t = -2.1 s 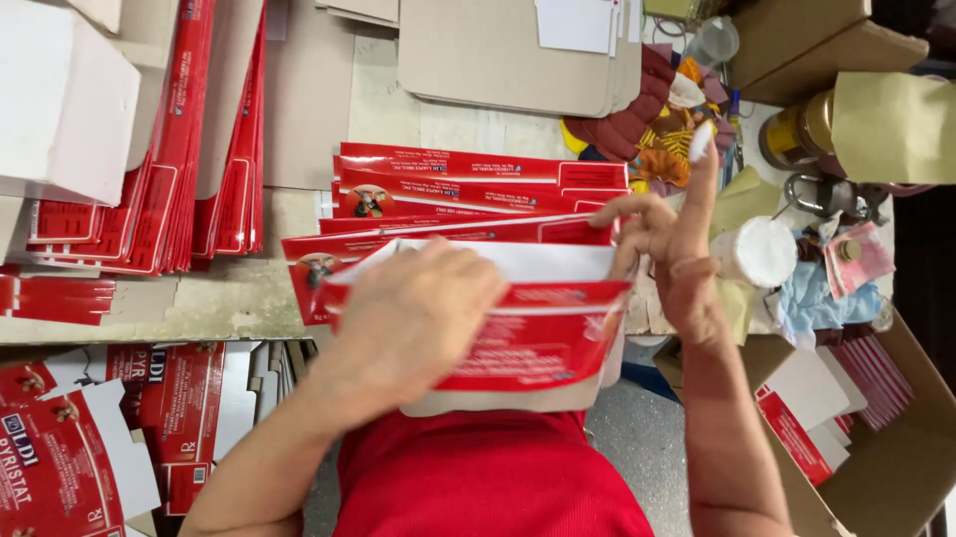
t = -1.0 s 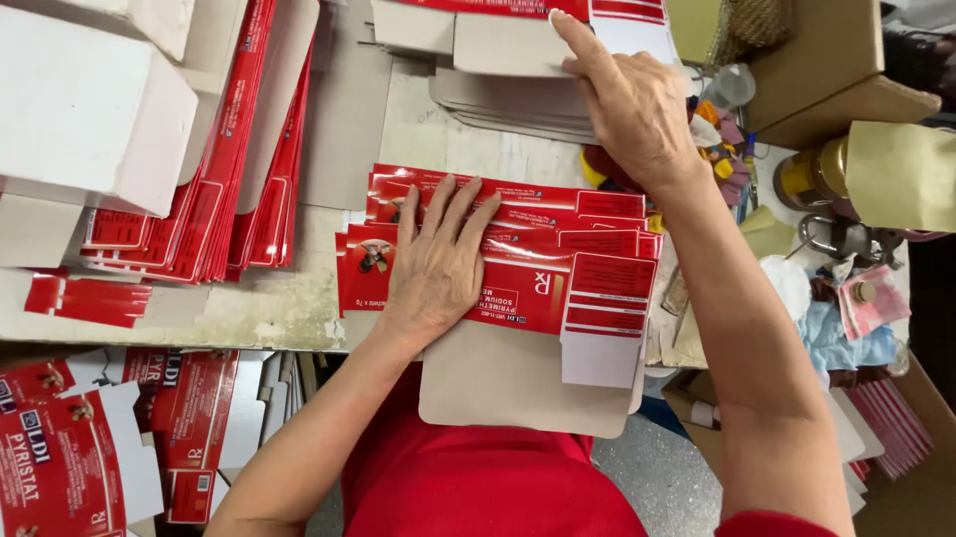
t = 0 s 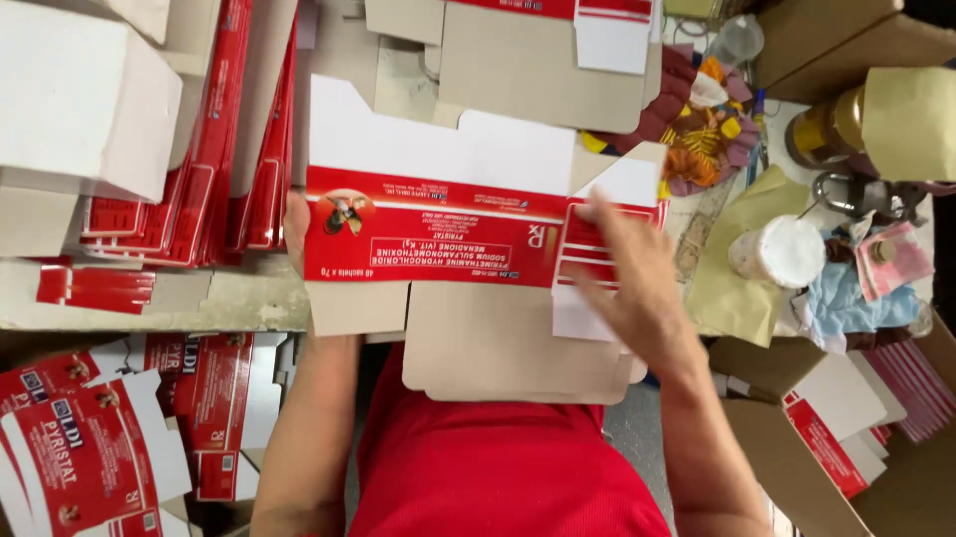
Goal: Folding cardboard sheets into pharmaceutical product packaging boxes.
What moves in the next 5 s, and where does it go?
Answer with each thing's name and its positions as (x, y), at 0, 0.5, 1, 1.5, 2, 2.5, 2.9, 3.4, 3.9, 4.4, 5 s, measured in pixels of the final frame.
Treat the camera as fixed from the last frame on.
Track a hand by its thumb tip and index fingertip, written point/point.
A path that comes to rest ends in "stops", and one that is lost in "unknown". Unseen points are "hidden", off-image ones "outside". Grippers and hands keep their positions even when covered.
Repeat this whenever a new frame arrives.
red and white medicine carton: (481, 246) (480, 272) (483, 276) (525, 283) (485, 277) (531, 271) (543, 267) (559, 269) (543, 269) (545, 263) (526, 263)
left hand: (295, 199)/(350, 195) (338, 230)/(361, 139) (345, 228)/(383, 208) (404, 242)/(434, 217) (344, 235)/(369, 207) (453, 257)/(412, 189) (495, 278)/(421, 194) (498, 278)/(428, 193) (497, 275)/(429, 195) (498, 271)/(425, 194) (495, 262)/(426, 225)
right hand: (561, 271)/(606, 184) (594, 206)/(646, 135) (604, 200)/(642, 152) (685, 208)/(745, 171) (610, 253)/(685, 179) (610, 245)/(696, 188) (645, 242)/(735, 186) (689, 252)/(801, 197) (822, 277)/(797, 261) (722, 228)/(700, 210) (558, 211)/(526, 183)

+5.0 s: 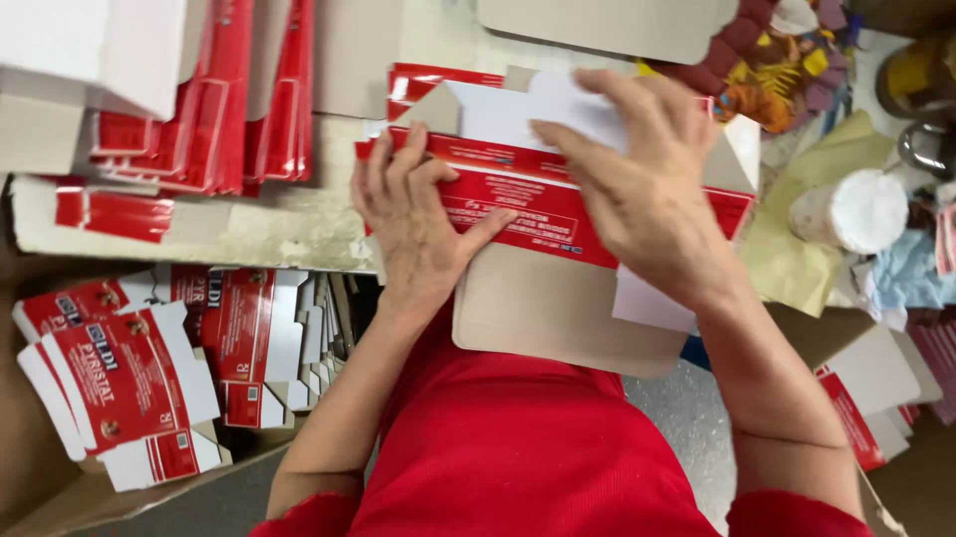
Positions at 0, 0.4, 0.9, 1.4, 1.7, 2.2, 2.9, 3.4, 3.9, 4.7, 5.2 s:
red and white medicine carton: (553, 216) (554, 212) (533, 224) (546, 241) (554, 235) (574, 252) (532, 242) (521, 217) (523, 209) (528, 207) (517, 212)
left hand: (517, 214)/(443, 169) (514, 210)/(440, 171) (508, 211)/(518, 123) (555, 120)/(604, 40) (554, 200)/(549, 158) (612, 274)/(581, 281) (531, 195)/(510, 187) (511, 154)/(535, 80) (567, 217)/(547, 123) (564, 230)/(563, 174) (565, 197)/(558, 98)
right hand: (594, 156)/(560, 120) (503, 146)/(448, 127) (662, 177)/(754, 129) (703, 206)/(874, 171) (610, 275)/(681, 139) (602, 167)/(576, 18) (712, 160)/(795, 96) (645, 135)/(671, 52) (600, 41)/outside (656, 205)/(700, 112) unknown

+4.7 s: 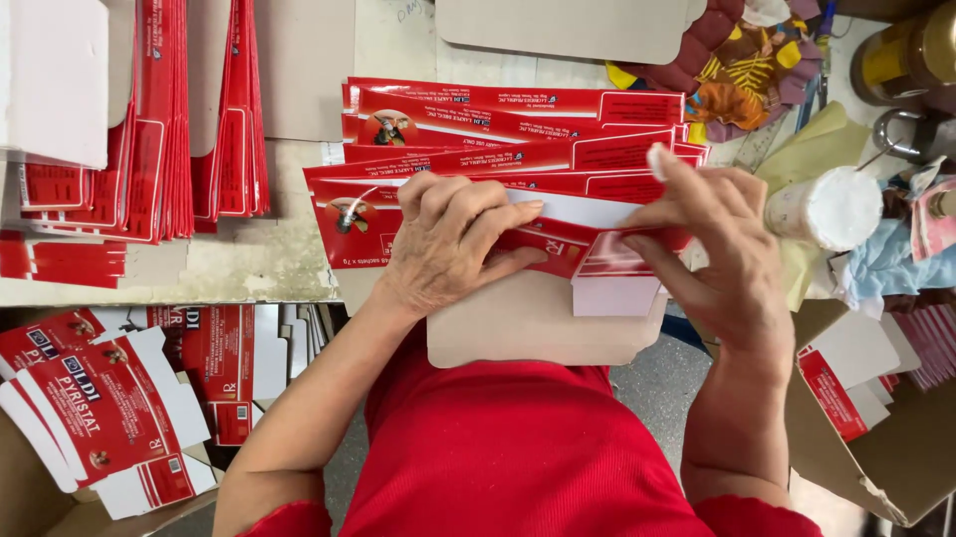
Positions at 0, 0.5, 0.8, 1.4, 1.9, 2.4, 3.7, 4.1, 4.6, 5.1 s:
red and white medicine carton: (560, 27) (560, 27) outside (482, 193) (484, 256) (553, 287) (542, 239) (544, 236) (541, 243) (529, 236)
left hand: (539, 260)/(534, 209) (539, 228)/(524, 129) (530, 231)/(524, 141) (463, 243)/(455, 190) (406, 232)/(433, 190) (408, 227)/(445, 210) (509, 258)/(428, 164) (512, 252)/(424, 162) (509, 254)/(424, 167) (497, 243)/(415, 212)

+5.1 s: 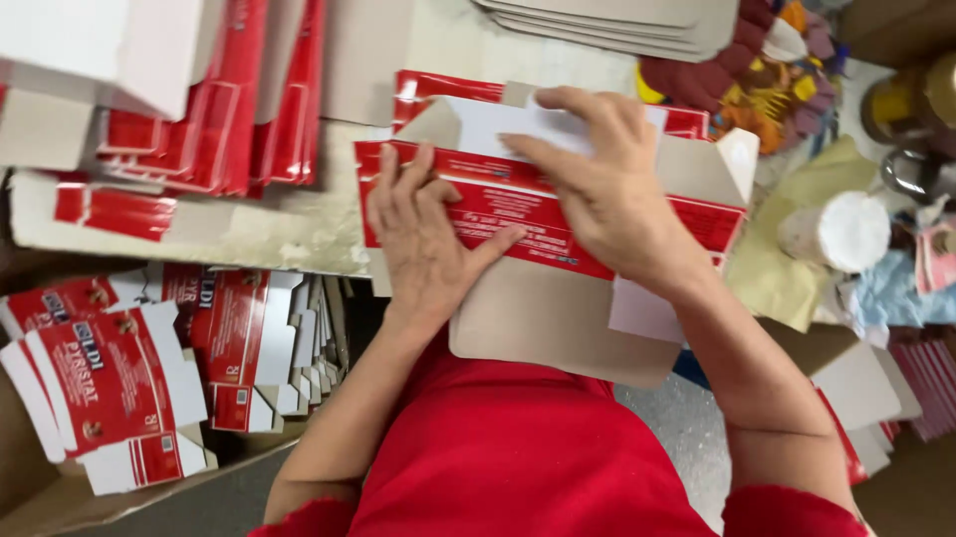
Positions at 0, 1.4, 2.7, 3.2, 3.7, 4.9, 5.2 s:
red and white medicine carton: (550, 224) (538, 247) (518, 224) (516, 215) (516, 215) hidden hidden
red and white medicine carton: hidden hidden hidden hidden outside (494, 211) (557, 232)
left hand: (518, 228)/(445, 191) (550, 182)/(568, 127) (495, 159)/(485, 143) (492, 148)/(502, 79) (495, 149)/(503, 93) (279, 143)/(349, 91) (382, 143)/(414, 120)
right hand: (571, 160)/(534, 127) (600, 299)/(709, 162) (659, 158)/(746, 88) unknown

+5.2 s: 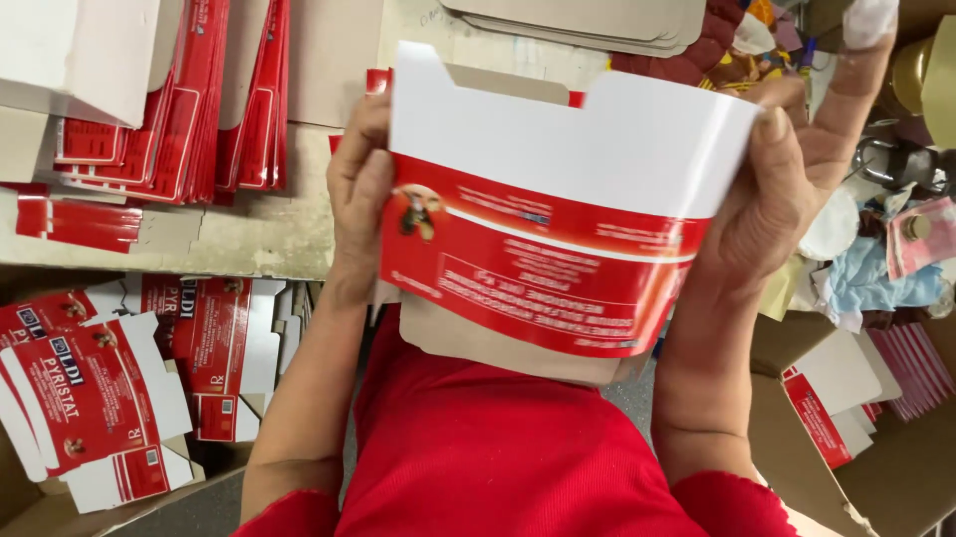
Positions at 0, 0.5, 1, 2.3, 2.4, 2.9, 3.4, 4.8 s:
red and white medicine carton: (545, 239) (501, 239) (528, 222) (543, 226) (544, 227) (530, 224) (543, 213) (551, 263)
left hand: (364, 150)/(397, 125) (335, 180)/(362, 169) (467, 193)/(424, 106) (509, 231)/(437, 144) (509, 231)/(438, 144) (504, 222)/(423, 163) (492, 216)/(411, 180) (557, 299)/(560, 276)
right hand: (714, 128)/(823, 33) (723, 195)/(789, 128) (603, 206)/(720, 129) (769, 194)/(756, 166) (773, 197)/(746, 167) (787, 188)/(782, 193) (457, 158)/(404, 116) (630, 269)/(696, 120)

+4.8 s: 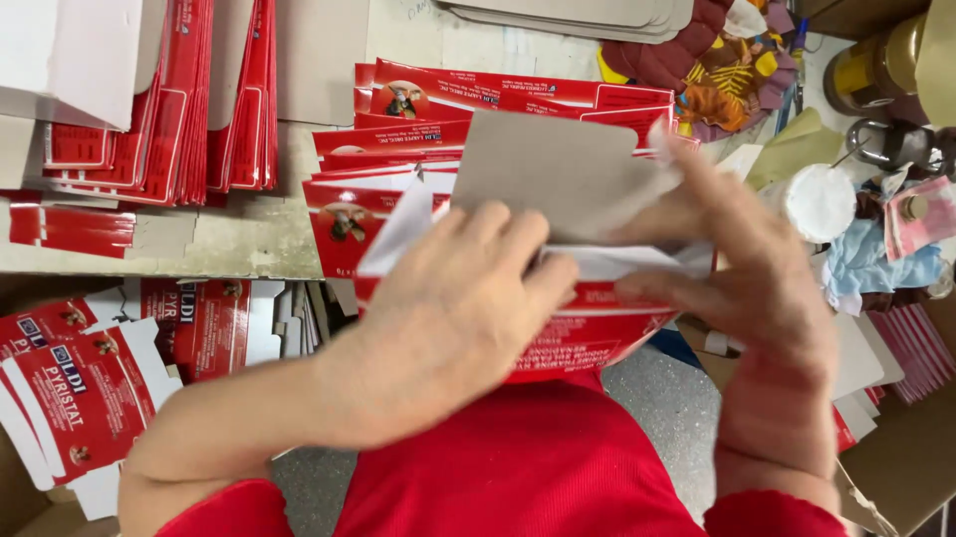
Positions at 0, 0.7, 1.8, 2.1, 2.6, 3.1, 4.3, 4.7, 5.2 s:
red and white medicine carton: (538, 268) (552, 271) (505, 244) (505, 244) hidden hidden hidden hidden hidden
red and white medicine carton: hidden hidden outside outside (485, 190) (479, 228) (507, 237) (531, 217) (549, 223)
left hand: (539, 306)/(542, 283) (561, 274)/(554, 267) (510, 186)/(485, 104) (508, 187)/(483, 110) (424, 215)/(438, 154) (264, 147)/(345, 96) (350, 189)/(366, 173) (432, 169)/(405, 86) (505, 251)/(416, 147)
right hand: (615, 272)/(669, 124) (668, 199)/(694, 74) unknown

